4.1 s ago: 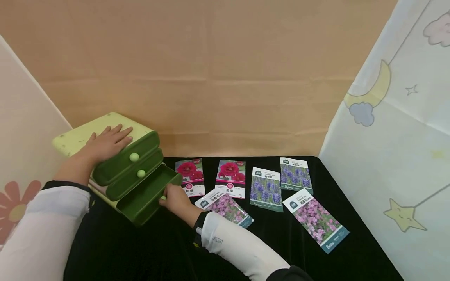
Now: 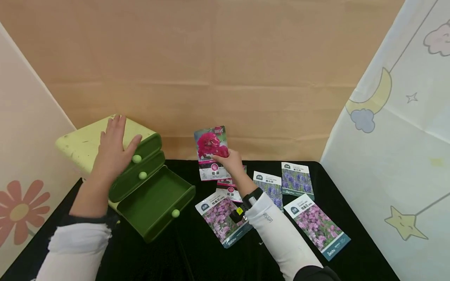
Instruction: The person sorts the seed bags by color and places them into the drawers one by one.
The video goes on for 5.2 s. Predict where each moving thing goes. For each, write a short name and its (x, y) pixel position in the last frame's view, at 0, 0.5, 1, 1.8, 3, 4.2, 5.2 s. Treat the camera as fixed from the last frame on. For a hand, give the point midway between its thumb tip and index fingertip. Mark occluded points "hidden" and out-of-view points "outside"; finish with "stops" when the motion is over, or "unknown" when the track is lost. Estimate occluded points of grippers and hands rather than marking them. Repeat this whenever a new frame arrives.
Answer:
red flower seed packet: (212, 153) (212, 178) (208, 196) (203, 202) (175, 199) (162, 193) hidden
red flower seed packet: (229, 186) (229, 186) (229, 186) (229, 186) (229, 186) (229, 182) (234, 178)
left hand: (132, 124) (170, 173) (190, 190) (197, 198) (161, 197) (149, 195) unknown
right hand: (217, 155) (218, 178) (217, 193) (218, 190) (245, 171) (238, 178) (245, 175)

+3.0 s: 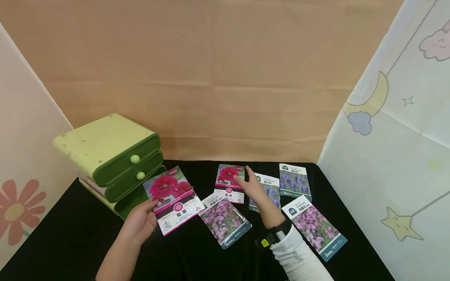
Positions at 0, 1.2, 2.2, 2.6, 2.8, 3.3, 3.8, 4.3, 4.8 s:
red flower seed packet: (174, 200) (161, 193) hidden hidden (159, 196) (152, 197) stops
red flower seed packet: (229, 183) (229, 182) (234, 178) (241, 170) (247, 164) (234, 179) (214, 200) (213, 204) (210, 207)
left hand: (159, 197) (147, 196) unknown
right hand: (243, 172) (236, 178) (244, 176) (249, 168) (254, 162) (245, 174) (228, 192) (225, 193) (222, 193)

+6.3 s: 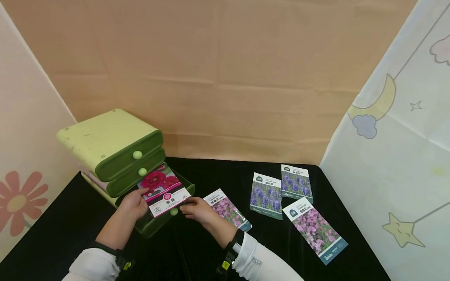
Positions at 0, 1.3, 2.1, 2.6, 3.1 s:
right hand: (184, 208) (175, 215) stops

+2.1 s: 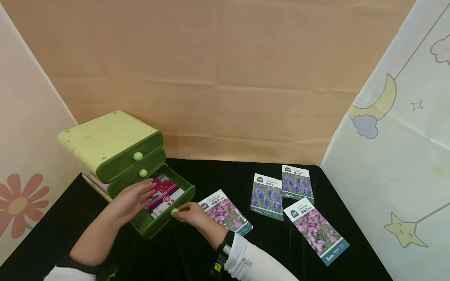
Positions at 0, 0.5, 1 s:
left hand: (151, 180) (112, 128) (110, 129)

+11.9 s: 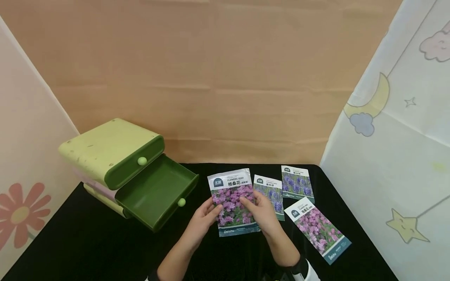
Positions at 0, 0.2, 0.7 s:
left hand: (223, 201) (225, 205) (227, 210)

